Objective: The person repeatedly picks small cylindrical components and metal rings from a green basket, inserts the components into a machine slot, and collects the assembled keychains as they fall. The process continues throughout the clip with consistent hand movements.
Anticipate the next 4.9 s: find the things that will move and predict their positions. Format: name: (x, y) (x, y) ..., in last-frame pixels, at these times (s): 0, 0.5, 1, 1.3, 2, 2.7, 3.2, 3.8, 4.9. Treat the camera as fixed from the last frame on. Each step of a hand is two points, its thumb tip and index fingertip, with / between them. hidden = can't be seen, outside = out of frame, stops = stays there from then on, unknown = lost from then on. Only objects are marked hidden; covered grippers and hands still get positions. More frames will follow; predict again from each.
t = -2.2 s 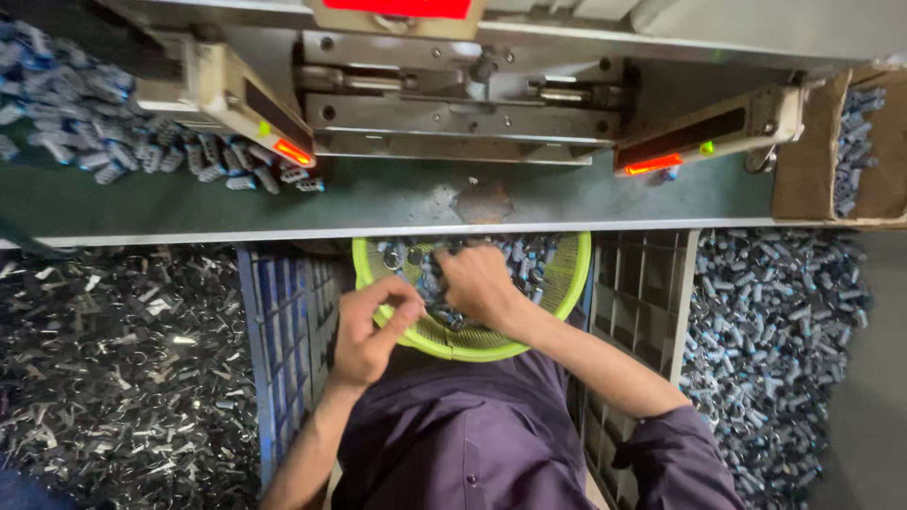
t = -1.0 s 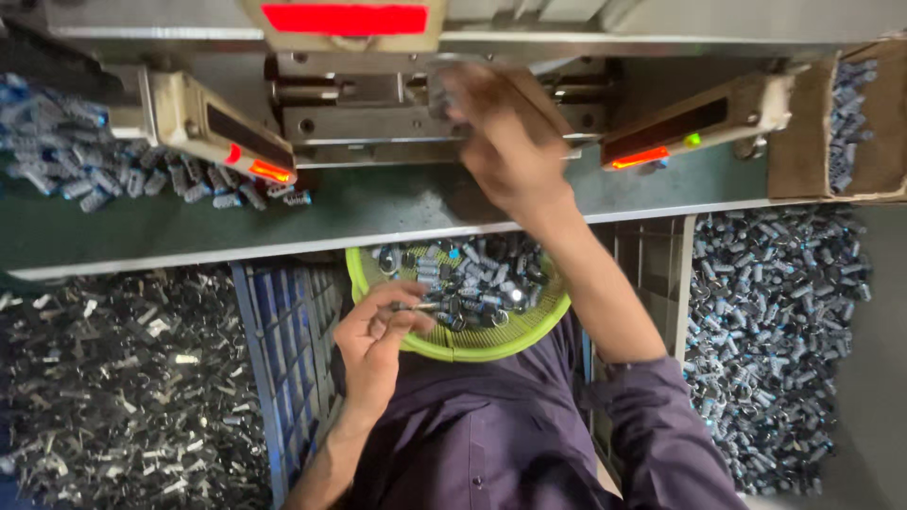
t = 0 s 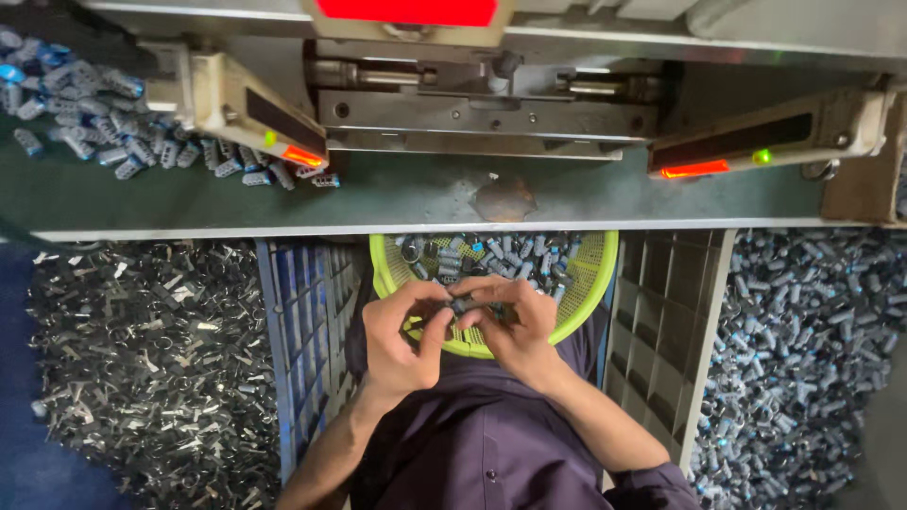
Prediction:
grey lock cylinder with blue tip: (463, 303) (476, 199) (491, 80) (491, 80) hidden hidden hidden hidden hidden
grey lock cylinder with blue tip: hidden hidden hidden (494, 310) (520, 259) (508, 77) (501, 84) hidden hidden
grey lock cylinder with blue tip: hidden hidden hidden hidden hidden hidden (456, 305) (491, 274) (496, 83)
black-headed key: hidden hidden hidden (478, 308) (421, 350) hidden hidden hidden hidden
left hand: (444, 310)/(442, 301) (472, 310)/(470, 295) (471, 270)/(473, 266) (486, 315)/(480, 303) (443, 333)/(434, 322) (379, 322)/(406, 332) (440, 313)/(436, 302) (196, 407)/(225, 419) (442, 303)/(456, 292)
right hand: (470, 302)/(485, 289) (520, 139)/(527, 123) (522, 194)/(512, 176) (512, 306)/(509, 293) (521, 262)/(534, 250) (541, 96)/(517, 94) (468, 305)/(472, 290) (497, 265)/(510, 256) (506, 299)/(500, 288)

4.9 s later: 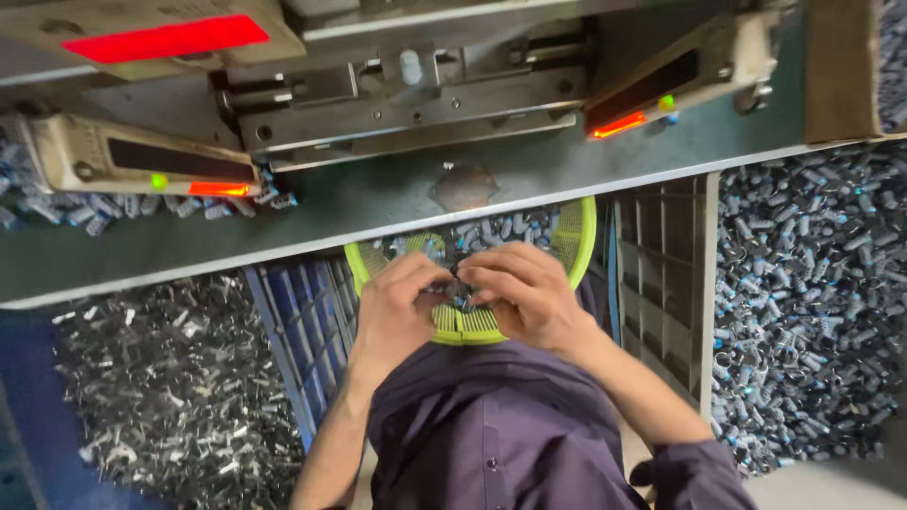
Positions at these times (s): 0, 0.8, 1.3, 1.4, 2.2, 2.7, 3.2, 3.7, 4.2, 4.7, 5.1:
grey lock cylinder with blue tip: (462, 293) (498, 269) (428, 56) (433, 62) (431, 70) hidden hidden hidden hidden hidden hidden
grey lock cylinder with blue tip: hidden hidden hidden hidden (466, 292) (493, 241) (410, 64) (410, 74) (410, 74) hidden hidden
black-headed key: (444, 288) (428, 335) (408, 346) hidden hidden hidden hidden hidden hidden hidden hidden
left hand: (428, 297)/(440, 284) (454, 316)/(453, 305) (369, 314)/(405, 319) (361, 322)/(400, 327) (438, 303)/(432, 291) (288, 367)/(352, 353) (470, 280)/(464, 261) (477, 286)/(479, 265) (476, 296)/(474, 282) (428, 275)/(425, 259) (467, 298)/(461, 283)
right hand: (482, 284)/(469, 274) (492, 266)/(505, 252) (454, 69)/(436, 59) (436, 52)/(428, 56) (467, 295)/(477, 279) (476, 258)/(503, 231) (437, 59)/(415, 55) (503, 276)/(488, 259) (514, 272)/(513, 264) (465, 298)/(447, 288) (497, 288)/(501, 277)

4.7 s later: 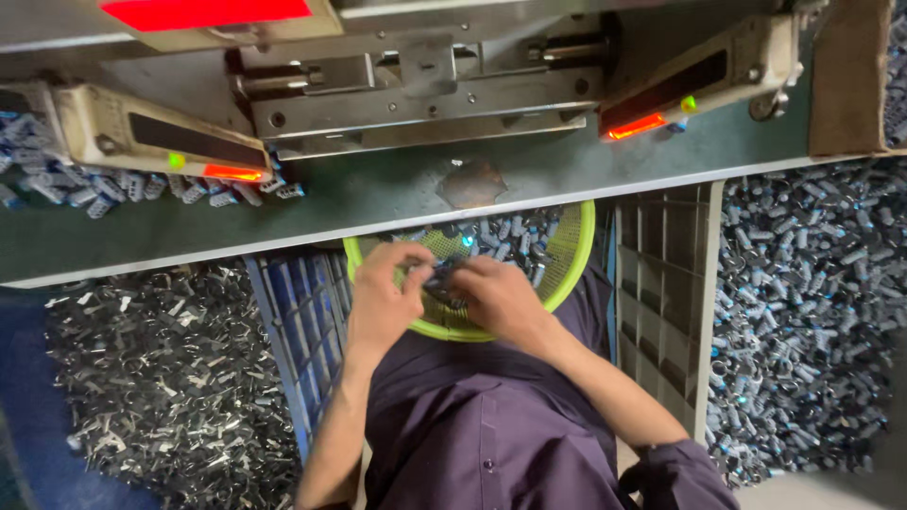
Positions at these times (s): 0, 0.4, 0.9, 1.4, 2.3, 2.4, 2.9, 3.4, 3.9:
grey lock cylinder with blue tip: hidden (488, 289) (498, 261) (431, 68) (414, 74) (411, 74) (411, 74) hidden hidden
grey lock cylinder with blue tip: hidden hidden hidden hidden hidden hidden (430, 281) (488, 248) (424, 70)
left hand: (430, 272)/(428, 256) (470, 297)/(464, 282) (436, 304)/(437, 291) (393, 300)/(415, 307) (414, 305)/(422, 316) (402, 300)/(412, 310) (436, 286)/(432, 270) (360, 363)/(396, 366) (479, 276)/(472, 266)
right hand: (466, 297)/(449, 286) (499, 288)/(504, 277) (493, 260)/(511, 243) (452, 98)/(436, 64) (428, 141)/(406, 111) (429, 238)/(415, 207) (457, 286)/(457, 279) (484, 249)/(506, 239) (460, 85)/(435, 55)

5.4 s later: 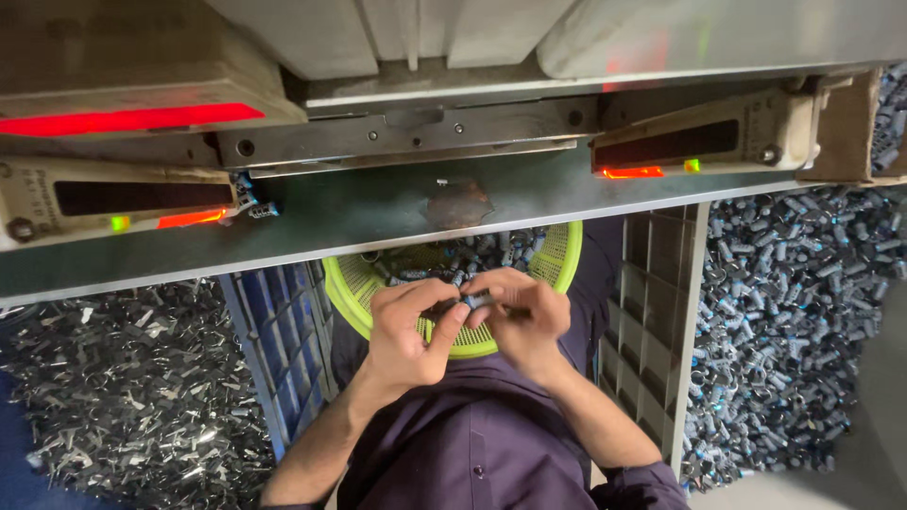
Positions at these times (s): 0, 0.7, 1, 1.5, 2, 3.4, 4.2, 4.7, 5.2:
grey lock cylinder with blue tip: hidden hidden hidden (419, 285) (453, 276) (404, 98) (404, 98) hidden hidden
grey lock cylinder with blue tip: hidden hidden hidden hidden hidden hidden (479, 300) (513, 267) (433, 93)
black-headed keys on a ring: hidden hidden hidden hidden hidden hidden (454, 302) (440, 308) (400, 301)
left hand: (465, 313)/(457, 308) (375, 333)/(401, 341) (357, 318)/(384, 335) (420, 300)/(404, 281) (409, 321)/(420, 306) (457, 297)/(463, 282) (475, 312)/(460, 290) (461, 311)/(451, 298) (431, 305)/(426, 289)
right hand: (481, 294)/(507, 285) (461, 95)/(439, 81) (477, 180)/(446, 158) (459, 292)/(446, 288) (457, 277)/(475, 263) (510, 279)/(500, 268) (481, 301)/(497, 293) (505, 267)/(528, 248) (472, 85)/(454, 82)

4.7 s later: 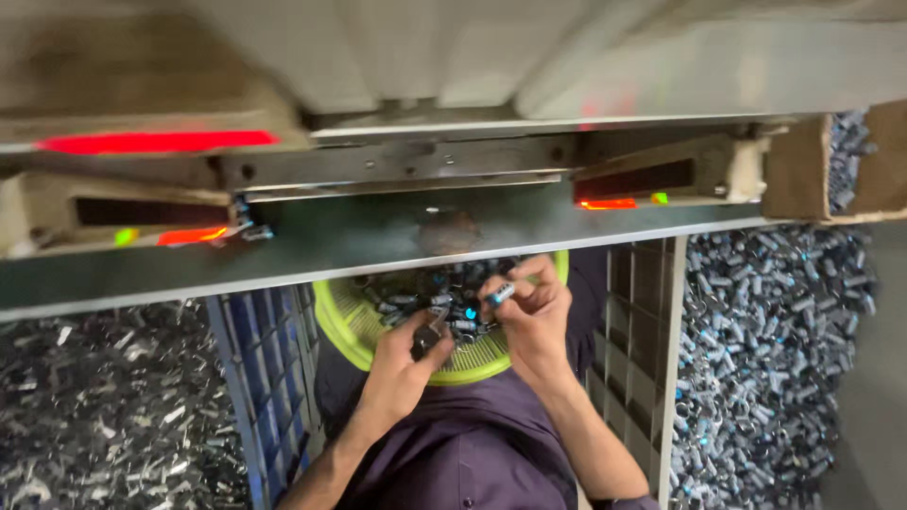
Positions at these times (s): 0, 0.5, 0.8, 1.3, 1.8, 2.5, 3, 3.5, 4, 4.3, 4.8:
grey lock cylinder with blue tip: (500, 295) (426, 130) (417, 125) hidden hidden hidden hidden hidden hidden hidden hidden
grey lock cylinder with blue tip: hidden hidden (407, 317) (420, 317) (460, 326) (464, 281) hidden hidden hidden hidden hidden
grey lock cylinder with blue tip: hidden hidden hidden hidden hidden hidden (341, 255) (402, 311) (432, 321) (444, 309) (441, 175)
black-headed keys on a ring: (428, 334) (389, 326) hidden hidden hidden hidden hidden hidden hidden hidden hidden
black-headed keys on a ring: hidden hidden (384, 321) (383, 318) (419, 334) (307, 255) (294, 214) hidden hidden hidden hidden
left hand: (449, 338)/(439, 325) (419, 331)/(414, 315) (417, 325)/(408, 311) (407, 325)/(396, 311) (438, 339)/(433, 326) (333, 260)/(348, 262) (297, 225)/(334, 215) (380, 324)/(394, 285) (413, 326)/(406, 320) (400, 384)/(402, 368) (250, 359)/(264, 362)
right hand: (493, 295)/(515, 277) (463, 123)/(447, 121) (449, 130)/(434, 121) (429, 313)/(438, 290) (459, 329)/(491, 313) (467, 284)/(491, 265) (450, 136)/(428, 136) (396, 334)/(404, 298) (437, 322)/(431, 303) (450, 313)/(460, 301) (457, 182)/(468, 173)

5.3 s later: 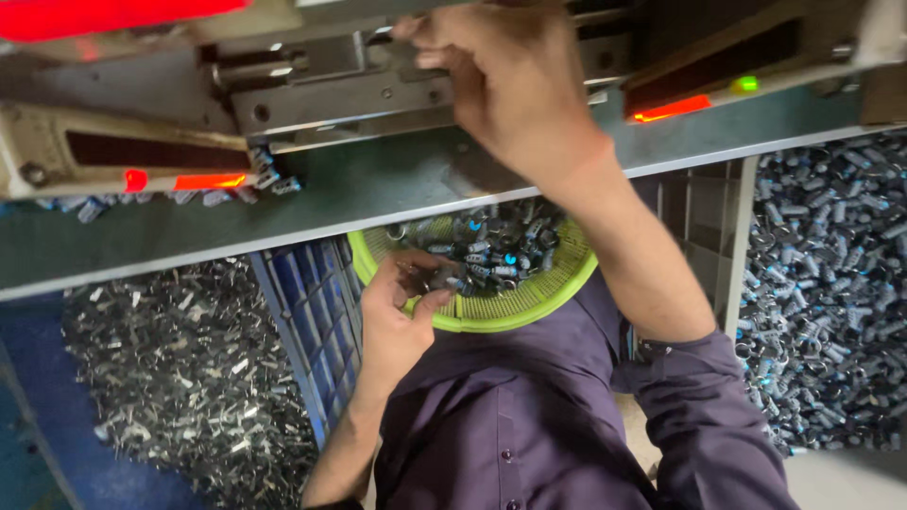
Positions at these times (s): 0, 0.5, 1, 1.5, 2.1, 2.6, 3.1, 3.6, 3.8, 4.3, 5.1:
grey lock cylinder with blue tip: (448, 280) (457, 276) (487, 267) (474, 276) (463, 157) (439, 105) (416, 53) (416, 53) hidden hidden hidden
grey lock cylinder with blue tip: hidden hidden hidden hidden hidden hidden (472, 279) (504, 275) (504, 277) (522, 228) hidden
black-headed keys on a ring: hidden hidden hidden hidden hidden hidden hidden (464, 281) (466, 280) (359, 217) (371, 211)
left hand: (448, 293)/(434, 264) (464, 293)/(438, 263) (456, 287)/(428, 255) (463, 280)/(442, 258) (452, 290)/(449, 275) (478, 255)/(472, 247) (467, 284)/(467, 265) (484, 290)/(477, 277) (496, 278)/(482, 273) (407, 211)/(381, 227) (420, 188)/(383, 223)
right hand: (467, 49)/(425, 33) (476, 275)/(482, 260) (489, 268)/(496, 255) (482, 276)/(501, 264) (477, 159)/(485, 134) (460, 83)/(413, 37) (492, 284)/(485, 255) (515, 272)/(526, 265) (506, 275)/(525, 271) (517, 234)/(544, 213) (469, 200)/(444, 188)

